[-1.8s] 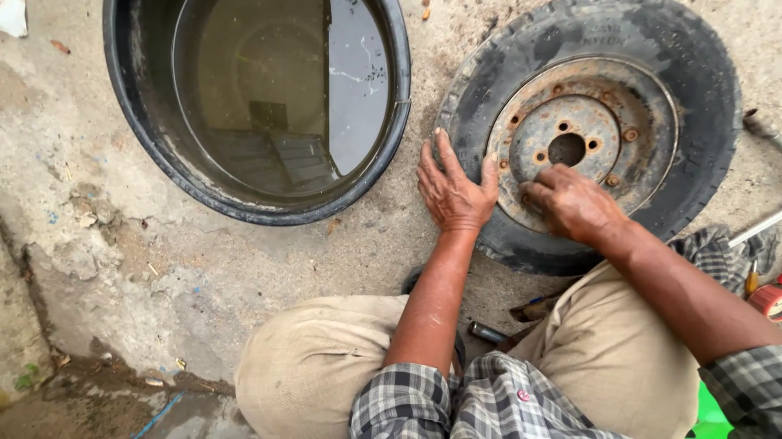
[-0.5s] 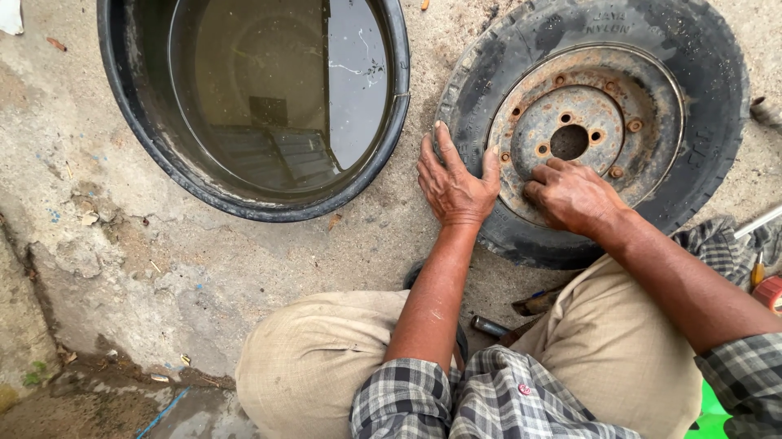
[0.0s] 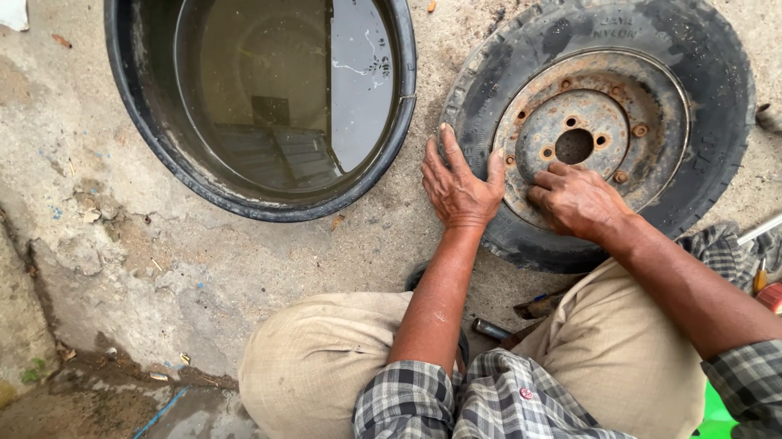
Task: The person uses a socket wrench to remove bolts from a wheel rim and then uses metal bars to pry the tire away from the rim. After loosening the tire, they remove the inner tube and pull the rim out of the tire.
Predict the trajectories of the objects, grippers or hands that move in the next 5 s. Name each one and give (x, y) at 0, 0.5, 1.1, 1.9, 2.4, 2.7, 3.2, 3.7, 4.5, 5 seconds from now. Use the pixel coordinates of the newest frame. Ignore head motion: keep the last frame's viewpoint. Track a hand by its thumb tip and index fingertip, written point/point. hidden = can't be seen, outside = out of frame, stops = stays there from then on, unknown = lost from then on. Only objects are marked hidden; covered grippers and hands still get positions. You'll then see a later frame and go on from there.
right hand: (545, 203)/(535, 193) (553, 204)/(527, 181) (550, 194)/(528, 183) (544, 196)/(521, 191) (542, 192)/(526, 187) (549, 198)/(531, 186) (552, 197)/(521, 179) (533, 196)/(522, 190) (535, 200)/(514, 187) (531, 202)/(522, 195)

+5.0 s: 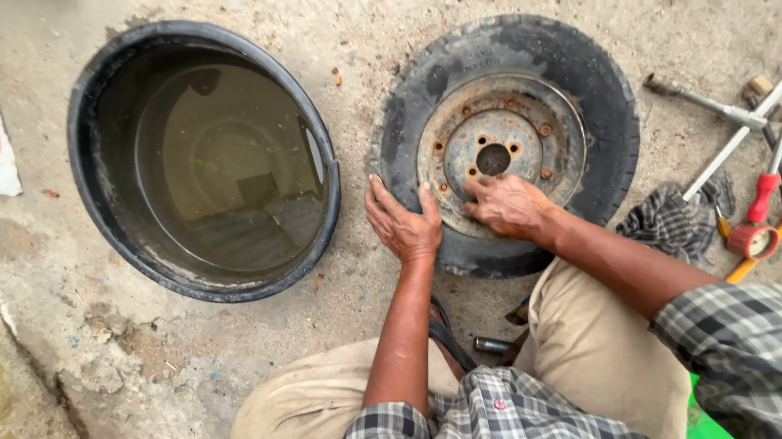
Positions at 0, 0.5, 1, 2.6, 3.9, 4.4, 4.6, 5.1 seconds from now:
T-handle socket wrench: (748, 118) (748, 118) (748, 118) (716, 177) (528, 155) (483, 164) (509, 160) (503, 118)
right hand: (482, 213)/(474, 208) (479, 212)/(472, 209) (477, 207)/(469, 203) (735, 157)/(739, 167) (601, 152)/(584, 133) (572, 123)/(586, 51) (568, 126)/(581, 66) (604, 74)/(664, 19)

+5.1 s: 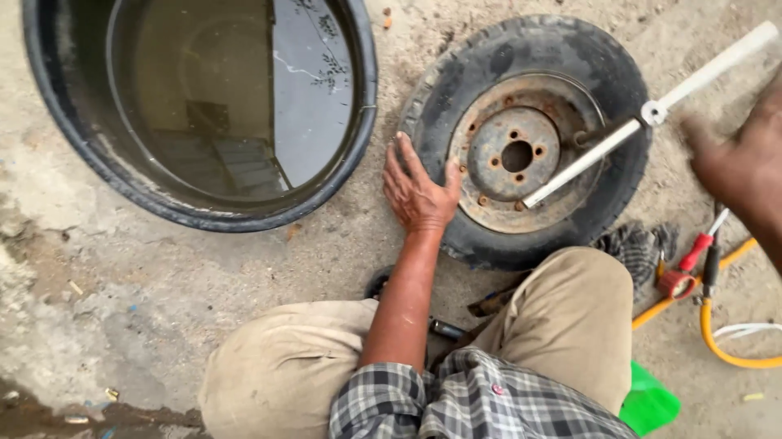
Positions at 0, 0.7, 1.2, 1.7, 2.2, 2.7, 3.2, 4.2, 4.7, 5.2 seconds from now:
T-handle socket wrench: (648, 117) (548, 62) (626, 128) (617, 159) (624, 157) (617, 147) (631, 155) (625, 158) (612, 151) (614, 153)
left hand: (450, 163)/(398, 135) (450, 163)/(398, 135) (448, 162)/(396, 135) (448, 162)/(396, 135) (447, 162)/(395, 135) (449, 161)/(396, 134) (448, 162)/(397, 134) (448, 160)/(396, 133) (446, 158)/(396, 130) (618, 212)/(606, 189)
right hand: (675, 113)/(724, 86) (531, 70)/(520, 15) (605, 149)/(629, 144) (614, 168)/(621, 160) (635, 177)/(616, 167) (613, 160)/(610, 155) (673, 184)/(660, 109) (624, 177)/(604, 124) (611, 153)/(612, 172) (617, 116)/(619, 123)

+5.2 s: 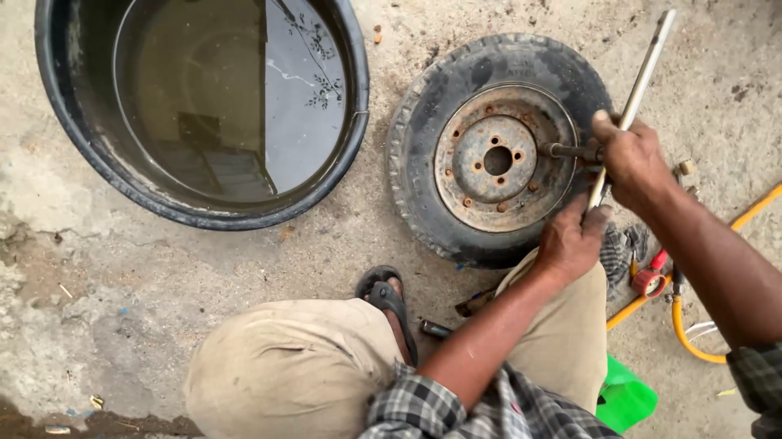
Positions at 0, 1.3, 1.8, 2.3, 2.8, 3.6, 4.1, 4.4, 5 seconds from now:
T-handle socket wrench: (601, 152) (606, 198) (615, 202) (605, 200) (585, 213) (593, 211) (595, 197) (598, 187) (586, 207)
left hand: (607, 207)/(596, 187) (597, 263)/(585, 250) (577, 234)/(553, 228) (565, 184)/(529, 187) (721, 84)/(691, 78) (559, 247)/(550, 225) (576, 190)/(557, 171) (588, 87)/(553, 103) (630, 77)/(602, 91)
right hand: (603, 117)/(605, 124) (605, 166)/(580, 180) (632, 179)/(704, 145) (617, 214)/(635, 213) (563, 238)/(542, 254) (642, 162)/(657, 169) (627, 211)/(651, 217) (614, 222)/(628, 237) (584, 247)/(578, 257)

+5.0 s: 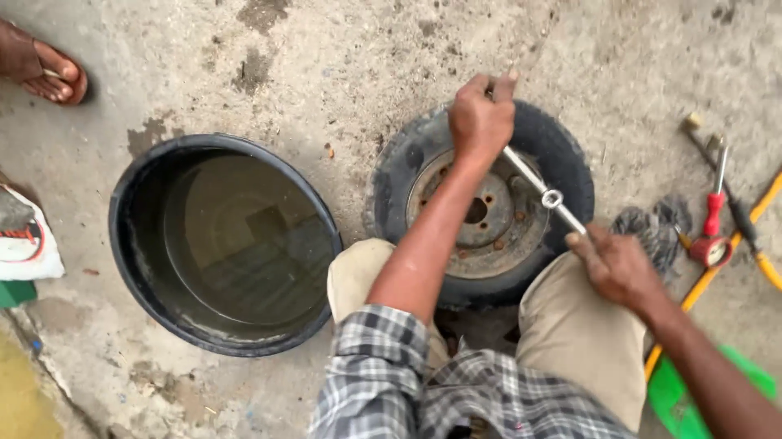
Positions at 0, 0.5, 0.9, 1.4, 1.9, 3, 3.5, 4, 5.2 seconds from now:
T-handle socket wrench: (551, 199) (542, 209) (544, 204) (546, 190) (554, 208) (537, 197) (535, 185) (549, 199) (555, 221)
left hand: (515, 70)/(506, 90) (620, 104)/(575, 61) (524, 273)/(503, 239) (465, 189)/(467, 157) (519, 70)/(506, 65) (453, 185)/(457, 196) (458, 104)/(458, 107) (495, 86)/(485, 88) (625, 92)/(618, 109)
right hand: (574, 236)/(583, 243) (544, 244)/(544, 226) (565, 170)/(564, 134) (576, 206)/(612, 209) (552, 236)/(567, 250) (582, 177)/(618, 163) (577, 210)/(605, 210) (558, 224)/(575, 220) (512, 232)/(511, 251)

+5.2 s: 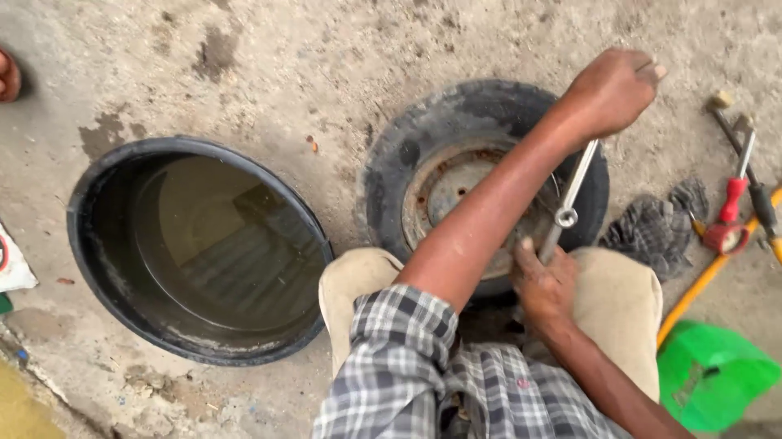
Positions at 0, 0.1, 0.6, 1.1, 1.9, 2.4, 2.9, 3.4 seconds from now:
T-handle socket wrench: (566, 217) (553, 199) (561, 195) (566, 182) (567, 183) (561, 178) (678, 211) (645, 243)
left hand: (655, 67)/(644, 85) (661, 63)/(642, 74) (554, 241)/(533, 215) (539, 240)/(553, 243) (521, 231)/(516, 238) (510, 217)/(510, 232) (496, 253)/(498, 240) (499, 222)/(473, 192)
right hand: (518, 232)/(516, 252) (515, 227)/(514, 249) (567, 211)/(588, 147) (575, 177)/(575, 135) (572, 181)/(603, 150) (550, 204)/(606, 137) (637, 208)/(689, 170) (630, 244)/(657, 216)

